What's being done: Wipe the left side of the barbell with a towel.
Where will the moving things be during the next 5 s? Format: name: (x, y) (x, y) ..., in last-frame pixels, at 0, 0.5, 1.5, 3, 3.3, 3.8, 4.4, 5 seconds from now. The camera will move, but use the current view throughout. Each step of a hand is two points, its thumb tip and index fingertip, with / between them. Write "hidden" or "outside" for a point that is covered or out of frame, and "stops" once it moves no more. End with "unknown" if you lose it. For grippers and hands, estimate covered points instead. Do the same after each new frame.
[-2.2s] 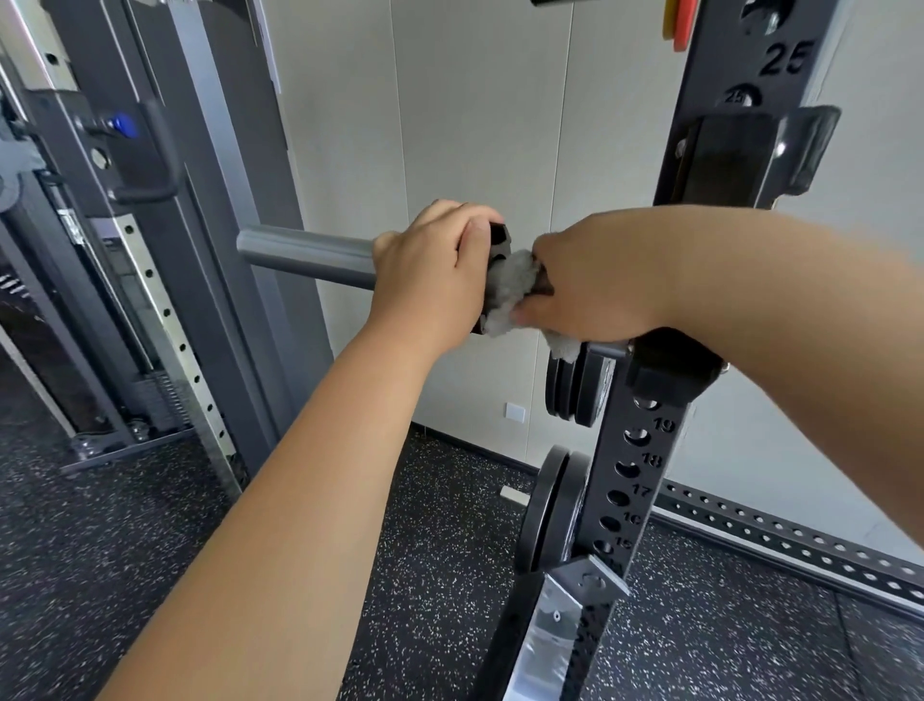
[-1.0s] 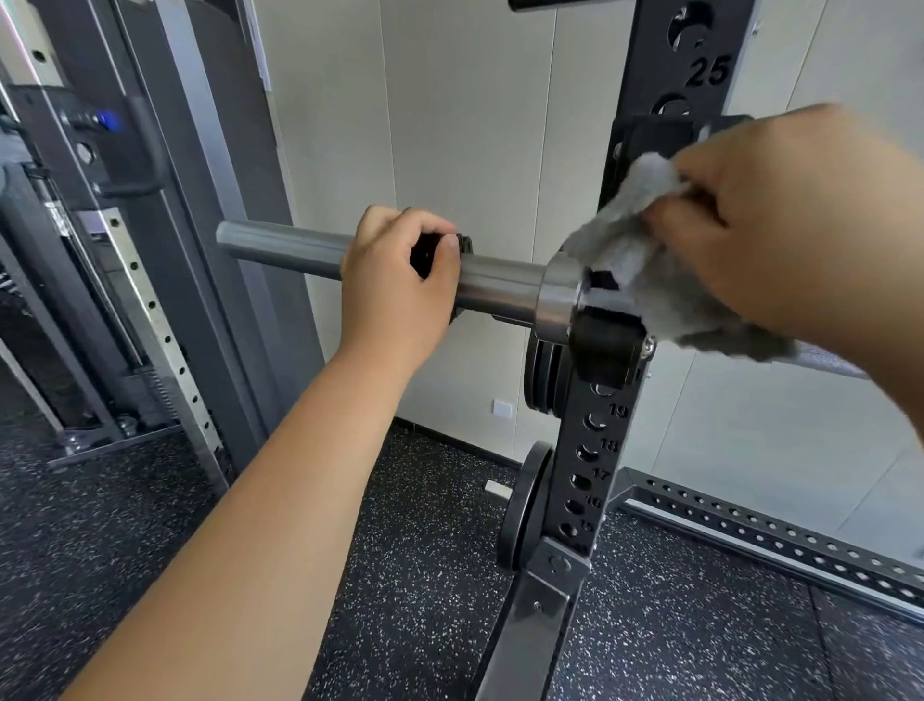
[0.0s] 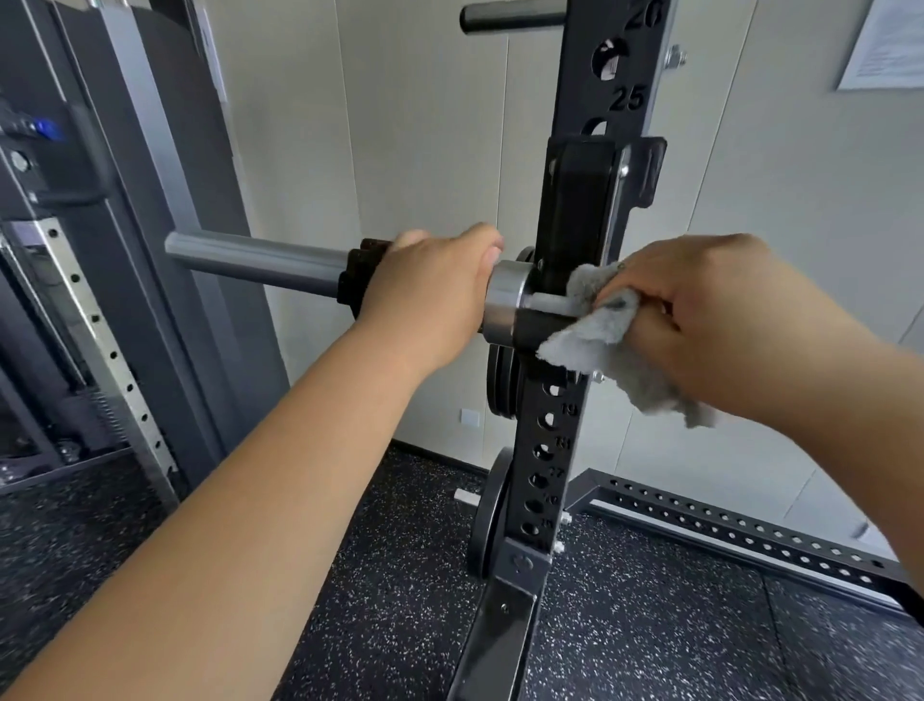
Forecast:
gray towel: (614, 344) (649, 366) (648, 376) hidden hidden hidden hidden hidden
left hand: (478, 239)/(486, 247) (505, 232)/(489, 281) (486, 263)/(487, 268) unknown
right hand: (638, 303)/(602, 325) (677, 303)/(652, 334) (656, 299)/(596, 296) unknown

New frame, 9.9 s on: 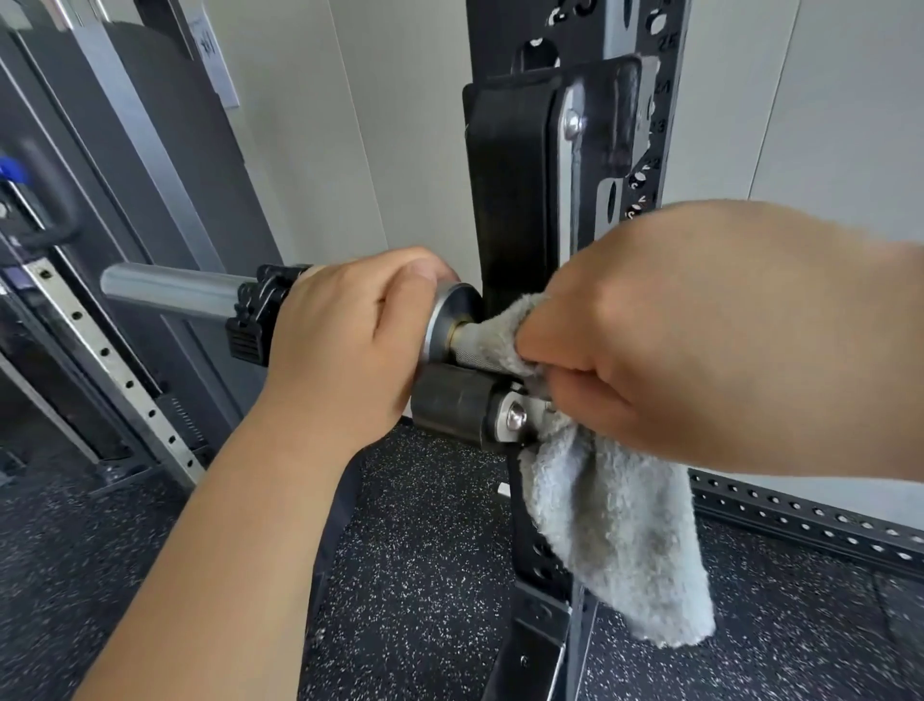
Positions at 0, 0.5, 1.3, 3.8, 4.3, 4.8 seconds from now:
gray towel: (599, 484) (646, 503) (612, 478) hidden hidden (700, 503)
steel barbell with black collar clamp: (474, 341) (478, 345) (480, 347) (503, 351) (518, 355) (512, 354)
left hand: (408, 256)/(452, 299) (436, 256)/(472, 288) (432, 295)/(480, 294) (501, 342)/(548, 333) (520, 357)/(540, 329) (520, 364)/(535, 346)
right hand: (552, 345)/(586, 370) (570, 330)/(621, 370) (561, 308)/(646, 321) unknown

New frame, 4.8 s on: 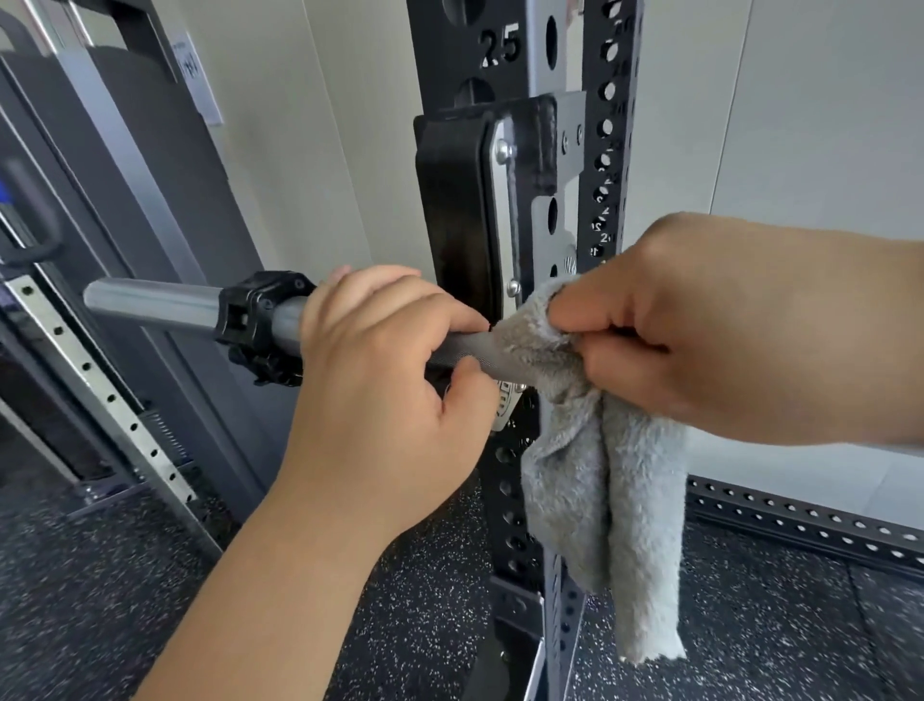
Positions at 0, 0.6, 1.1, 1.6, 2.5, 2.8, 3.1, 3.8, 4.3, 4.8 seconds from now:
gray towel: (599, 463) (622, 458) (600, 449) (575, 439) (606, 432) (679, 448) (639, 468) (861, 515) (622, 471) (529, 448)
steel barbell with black collar clamp: (465, 351) (470, 354) (466, 353) (470, 349) (473, 349) (486, 352) (484, 353) (484, 352) (434, 341) (423, 336)
left hand: (464, 356)/(481, 342) (457, 351)/(466, 343) (448, 355)/(451, 344) (449, 353)/(464, 350) (451, 351)/(469, 340) (451, 352)/(473, 336) (449, 358)/(471, 331) (489, 384)/(431, 237) (476, 379)/(411, 246) (335, 270)/(365, 319)
right hand: (597, 331)/(657, 355) (600, 326)/(591, 361) unknown

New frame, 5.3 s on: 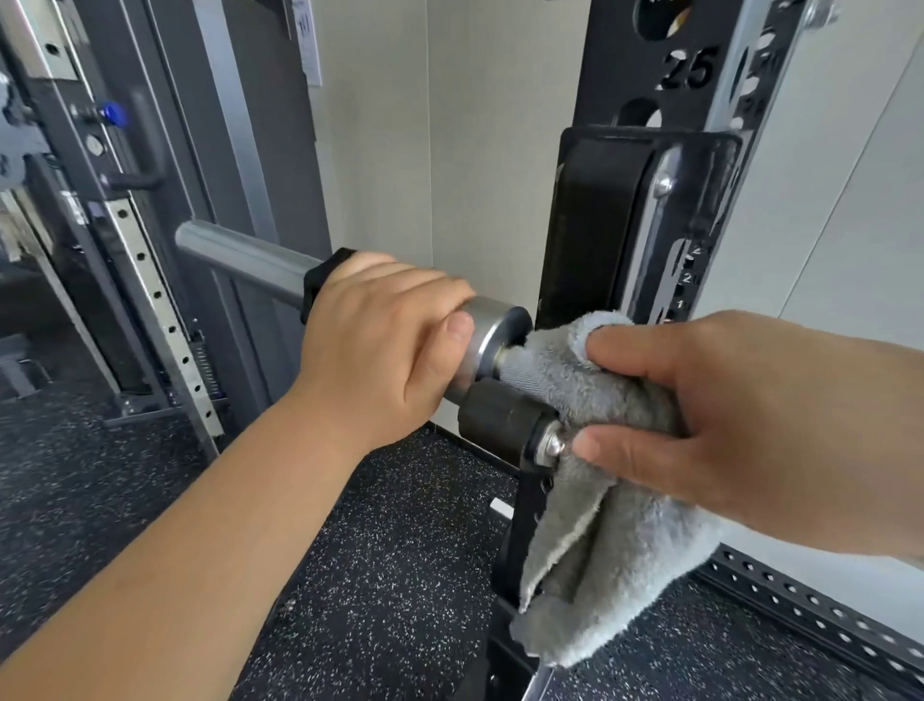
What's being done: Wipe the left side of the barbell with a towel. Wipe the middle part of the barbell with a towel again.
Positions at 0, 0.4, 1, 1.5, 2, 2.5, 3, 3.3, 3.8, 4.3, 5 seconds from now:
gray towel: (606, 491) (651, 521) (656, 514) (673, 510) (740, 573) (812, 621) (830, 621) (765, 606) (833, 634) (692, 544) (634, 530)
steel barbell with black collar clamp: (517, 363) (530, 371) (580, 392) (622, 410) (648, 419) (691, 441) (680, 431) (660, 425) (659, 424) (557, 383) (528, 370)
left hand: (461, 286)/(452, 320) (470, 276)/(448, 334) (578, 412)/(609, 384) (584, 429)/(604, 398) (595, 434)/(613, 388) (688, 465)/(654, 451) (663, 446)/(641, 407) (657, 448)/(630, 422) (655, 449)/(630, 403) (500, 323)/(548, 303) (475, 285)/(455, 339)
right hand: (557, 451)/(576, 407) (553, 440)/(651, 385) (615, 445)/(706, 391) (705, 501)/(792, 482) (729, 510)/(863, 495) (748, 536)/(892, 504) (760, 527)/(916, 527) (680, 489)/(801, 439) (753, 533)/(876, 507) (636, 457)/(751, 421) (575, 444)/(621, 395)

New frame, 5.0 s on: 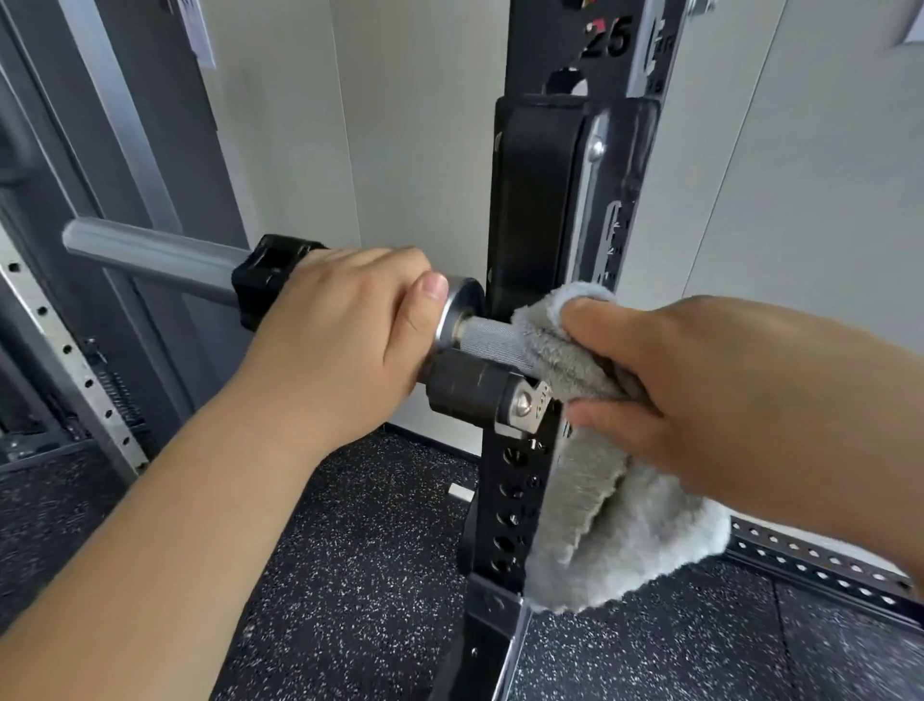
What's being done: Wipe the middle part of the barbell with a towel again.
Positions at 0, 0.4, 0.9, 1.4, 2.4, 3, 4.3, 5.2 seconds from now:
gray towel: (606, 470) (613, 466) (703, 508) (731, 512) (685, 490) (610, 462) (600, 484) (601, 477)
steel barbell with black collar clamp: (488, 338) (489, 340) (553, 354) (592, 367) (578, 365) (497, 343) (483, 331) (474, 320)
left hand: (429, 258)/(412, 316) (419, 281)/(412, 307) (530, 243)/(550, 276) (546, 332)/(580, 353) (535, 333)/(545, 346) (537, 365)/(494, 326) (534, 373)/(439, 192) (545, 381)/(426, 196)
right hand: (543, 400)/(582, 348) (547, 396)/(583, 349) (606, 408)/(661, 369) (627, 410)/(672, 380) (599, 412)/(687, 371) (550, 390)/(588, 353) (525, 379)/(515, 335) (552, 392)/(522, 353)

